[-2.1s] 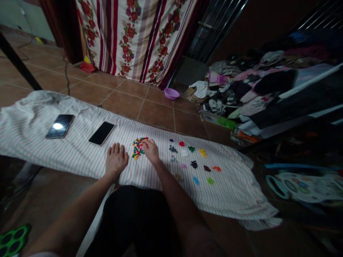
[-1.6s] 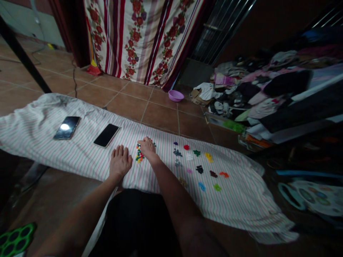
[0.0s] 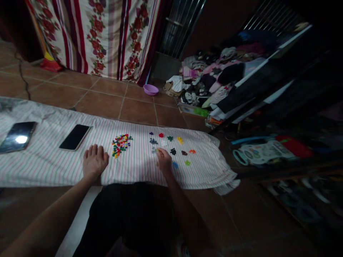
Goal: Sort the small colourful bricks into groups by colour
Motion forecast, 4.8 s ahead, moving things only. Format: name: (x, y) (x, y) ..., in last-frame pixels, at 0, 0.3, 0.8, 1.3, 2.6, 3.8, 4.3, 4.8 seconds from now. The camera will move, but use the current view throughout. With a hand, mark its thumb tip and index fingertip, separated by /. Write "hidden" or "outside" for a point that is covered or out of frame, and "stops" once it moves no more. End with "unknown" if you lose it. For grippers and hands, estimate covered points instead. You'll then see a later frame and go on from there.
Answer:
small lime green brick: (158, 149) (185, 159) (189, 163) (187, 161) hidden hidden hidden hidden
small lime green brick: hidden hidden hidden hidden hidden (124, 140) (131, 136) (138, 144)
right hand: (159, 152)/(156, 150) (186, 161)/(184, 159) (190, 165)/(188, 163) (186, 163)/(186, 160) (131, 146)/(128, 144) (123, 142)/(121, 142) (130, 137)/(128, 137) (138, 144)/(137, 145)

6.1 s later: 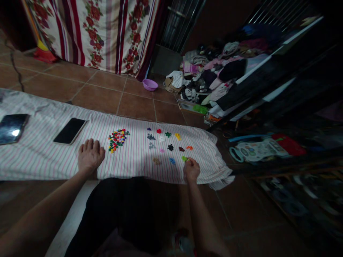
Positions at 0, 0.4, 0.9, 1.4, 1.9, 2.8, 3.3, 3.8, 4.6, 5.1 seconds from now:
right hand: (189, 161)/(187, 159) (189, 160)/(188, 158) (184, 158)/(184, 158) (190, 156)/(188, 155) (160, 142)/(158, 140) (124, 141)/(120, 138) (125, 141)/(121, 138) stops

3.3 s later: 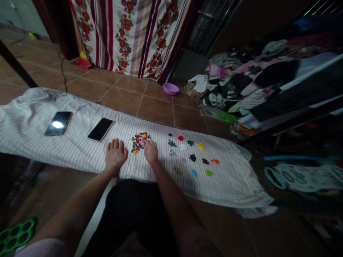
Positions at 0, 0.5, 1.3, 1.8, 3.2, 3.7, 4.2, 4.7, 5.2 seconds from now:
small purple brick: hidden hidden (146, 141) (146, 142) (172, 134) (171, 134) hidden hidden hidden
right hand: (146, 145)/(143, 141) (147, 144)/(142, 142) (146, 144)/(143, 142) (148, 144)/(144, 143) (174, 134)/(170, 133) (172, 135)/(169, 134) (165, 136)/(161, 134) (148, 146)/(144, 145) (148, 148)/(145, 147)

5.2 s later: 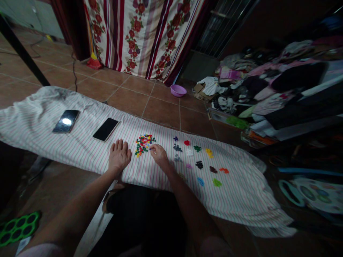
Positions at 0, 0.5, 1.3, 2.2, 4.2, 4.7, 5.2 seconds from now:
small purple brick: (151, 149) (156, 147) (171, 141) (176, 138) hidden hidden hidden
left hand: (129, 150)/(127, 143) (129, 150)/(127, 143) (129, 151)/(127, 143) (129, 150)/(127, 143) (126, 193)/(126, 189) unknown
right hand: (152, 152)/(149, 150) (157, 151)/(155, 148) (172, 143)/(169, 141) (176, 138)/(173, 138) (154, 159)/(149, 156) (149, 144)/(145, 142) (146, 142)/(143, 143)

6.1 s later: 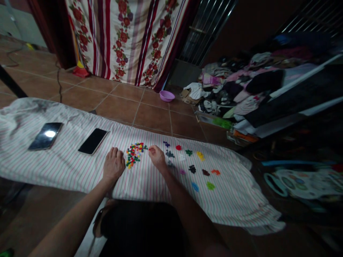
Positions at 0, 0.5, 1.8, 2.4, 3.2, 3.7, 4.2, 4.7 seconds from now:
small red brick: (150, 149) (179, 146) (178, 144) hidden hidden hidden hidden hidden
small red brick: hidden hidden hidden hidden hidden (135, 150) (145, 149) (174, 146)
right hand: (150, 152)/(148, 150) (181, 147)/(178, 145) (180, 146)/(175, 143) (146, 149)/(142, 149) (135, 154)/(133, 153) (135, 153)/(133, 153) (147, 152)/(143, 150) (175, 147)/(172, 146)

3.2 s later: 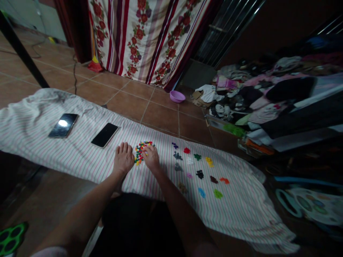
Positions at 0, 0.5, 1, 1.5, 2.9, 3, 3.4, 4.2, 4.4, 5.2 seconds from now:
small red brick: hidden (144, 148) (154, 148) (183, 149) (185, 149) (184, 149) (184, 148) (184, 149) (184, 148) hidden
right hand: (144, 152)/(141, 151) (144, 151)/(141, 150) (155, 151)/(151, 149) (184, 150)/(181, 148) (185, 151)/(183, 150) (185, 151)/(183, 150) (184, 150)/(182, 150) (184, 150)/(183, 150) (184, 149)/(183, 149) (181, 150)/(179, 150)

